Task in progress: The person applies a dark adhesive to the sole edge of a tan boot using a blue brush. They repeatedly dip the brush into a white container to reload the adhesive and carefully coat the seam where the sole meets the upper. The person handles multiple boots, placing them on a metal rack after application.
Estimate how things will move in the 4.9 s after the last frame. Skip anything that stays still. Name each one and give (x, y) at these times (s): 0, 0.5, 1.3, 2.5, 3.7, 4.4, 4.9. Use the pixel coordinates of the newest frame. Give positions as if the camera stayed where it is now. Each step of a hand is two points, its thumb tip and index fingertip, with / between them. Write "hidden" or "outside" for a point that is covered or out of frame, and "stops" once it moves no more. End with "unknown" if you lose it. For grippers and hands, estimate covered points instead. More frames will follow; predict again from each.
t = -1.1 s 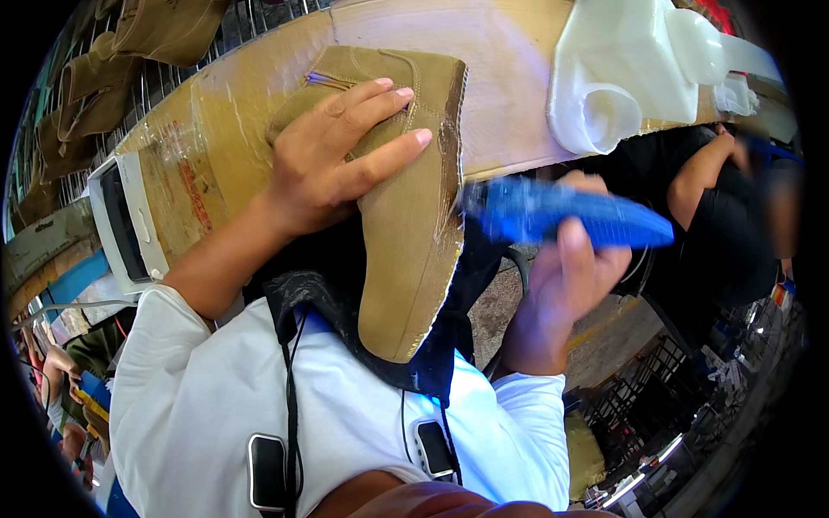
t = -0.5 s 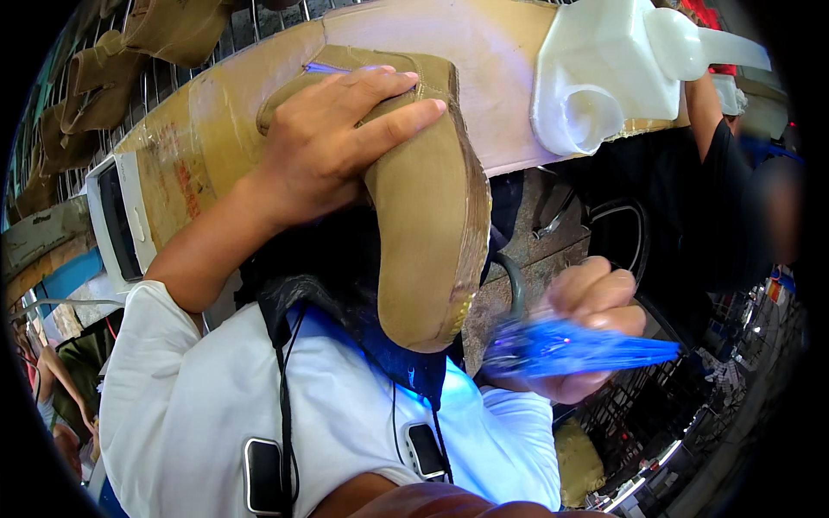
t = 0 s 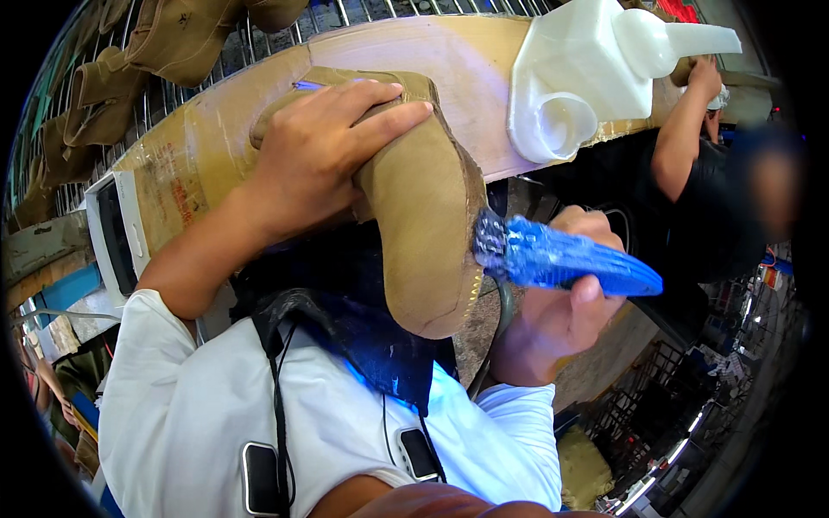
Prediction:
tan suede boot: (402, 188) (450, 163) (455, 51) (410, 196) (412, 196) (397, 193) (378, 184)
blue glue brush: (563, 256) (627, 283) (650, 187) (597, 165) (555, 290) (613, 172) (557, 175)
left hand: (383, 155)/(422, 107) (394, 138)/(438, 79) (399, 98)/(423, 22) (378, 262)/(399, 130) (423, 185)/(423, 98) (402, 150)/(403, 110) (383, 122)/(388, 119)
right hand: (589, 288)/(568, 239) (635, 345)/(635, 278) (646, 184)/(653, 176) (611, 175)/(612, 152) (539, 311)/(562, 270) (604, 167)/(613, 162) (566, 177)/(561, 165)

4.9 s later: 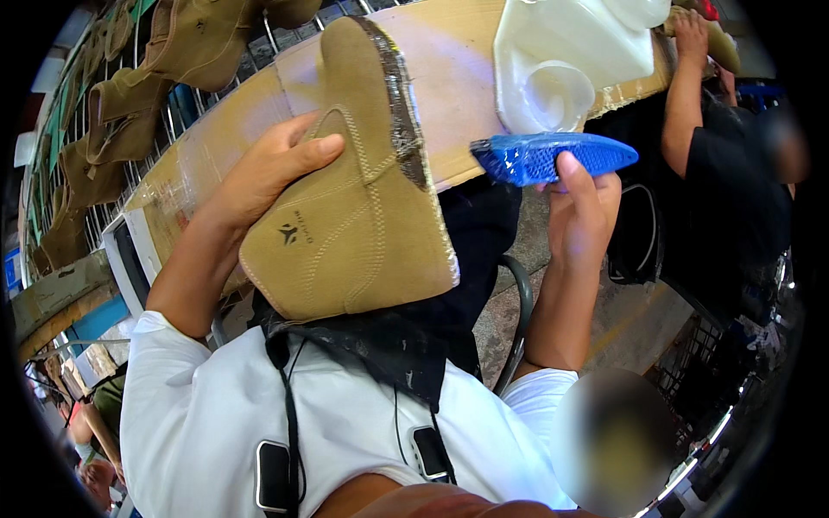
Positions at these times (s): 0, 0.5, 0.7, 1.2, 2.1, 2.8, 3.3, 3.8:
tan suede boot: (356, 194) (356, 202) (347, 203) (352, 205) (307, 199) outside outside hidden
blue glue brush: (554, 157) (553, 238) (567, 279) (593, 310) (590, 259) (644, 200) (628, 169) (622, 175)
left hand: (341, 133)/(363, 125) (331, 124)/(363, 127) (310, 106)/(355, 119) (299, 105)/(362, 114) (323, 143)/(390, 155) outside outside outside
right hand: (564, 157)/(559, 145) (551, 263)/(553, 221) (557, 318)/(573, 258) (595, 329)/(622, 275) (597, 280)/(596, 216) (660, 218)/(658, 202) (639, 180)/(630, 162) (628, 185)/(617, 167)

